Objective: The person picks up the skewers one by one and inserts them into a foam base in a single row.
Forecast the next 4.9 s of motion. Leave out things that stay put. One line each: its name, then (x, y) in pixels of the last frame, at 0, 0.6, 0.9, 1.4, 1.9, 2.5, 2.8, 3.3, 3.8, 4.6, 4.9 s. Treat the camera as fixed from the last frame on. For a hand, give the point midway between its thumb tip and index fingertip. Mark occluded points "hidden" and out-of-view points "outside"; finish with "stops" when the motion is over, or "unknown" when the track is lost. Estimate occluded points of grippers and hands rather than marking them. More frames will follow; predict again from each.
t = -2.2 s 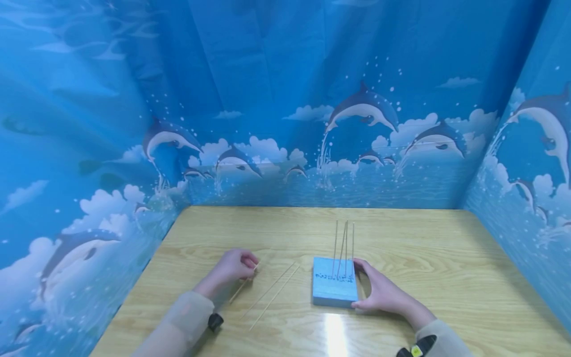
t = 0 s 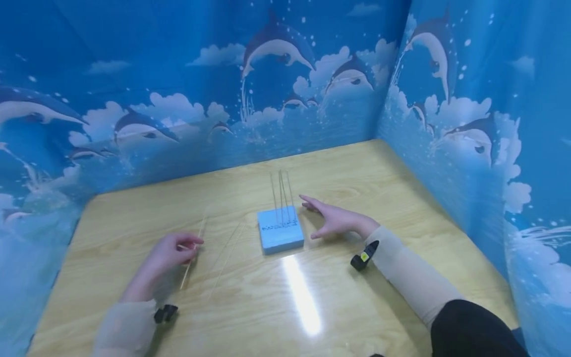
thin bamboo skewer: (193, 255) (196, 262) (196, 260) (194, 260) (192, 259) (192, 257) (193, 252) (197, 238) (231, 215) (261, 201) (264, 203)
left hand: (198, 250) (204, 256) (203, 256) (199, 253) (196, 258) (196, 254) (195, 248) (200, 236) (231, 213) (265, 203) (268, 204)
right hand: (305, 217) (314, 206) (313, 208) (311, 204) (306, 203) (302, 212) (298, 223) (291, 229) stops

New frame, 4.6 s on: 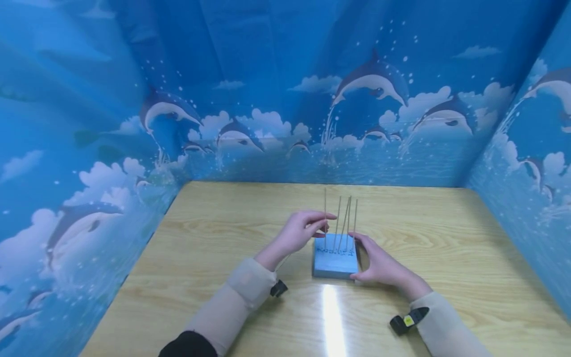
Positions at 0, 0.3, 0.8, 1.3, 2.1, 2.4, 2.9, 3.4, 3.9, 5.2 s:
thin bamboo skewer: (276, 259) (276, 259) (276, 259) (276, 259) (276, 259) (276, 259) (276, 259) (274, 261) (268, 261) (257, 249)
left hand: (331, 220) (333, 222) (332, 227) (332, 229) (311, 222) (279, 231) (267, 260) (268, 262) (267, 264) (264, 242)

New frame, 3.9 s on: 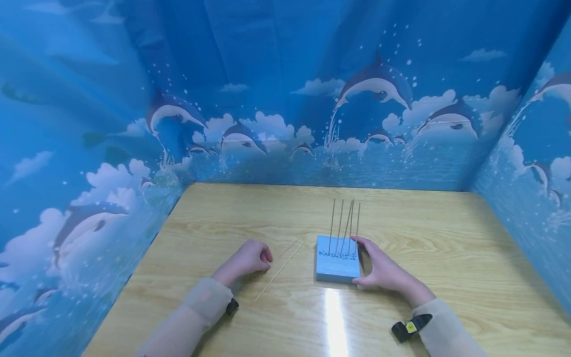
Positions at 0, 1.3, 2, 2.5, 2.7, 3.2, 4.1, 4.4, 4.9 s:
thin bamboo skewer: (270, 263) (259, 251) (271, 226) (292, 218) (305, 221) (322, 225) (324, 228) stops
left hand: (269, 266) (267, 243) (274, 225) (297, 222) (310, 223) (326, 226) (328, 232) stops

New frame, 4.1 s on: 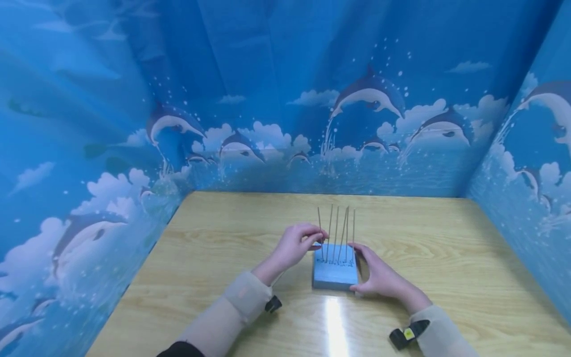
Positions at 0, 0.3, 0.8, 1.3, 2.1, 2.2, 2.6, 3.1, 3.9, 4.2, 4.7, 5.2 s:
thin bamboo skewer: (277, 278) (277, 278) (277, 278) (277, 278) (277, 278) (277, 278) (277, 278) (271, 270) (272, 254) (277, 241) (296, 222) (314, 227)
left hand: (325, 238) (326, 239) (325, 238) (298, 236) (278, 272) (279, 274) (279, 276) (273, 269) (277, 249) (281, 242) (300, 226) (319, 233)

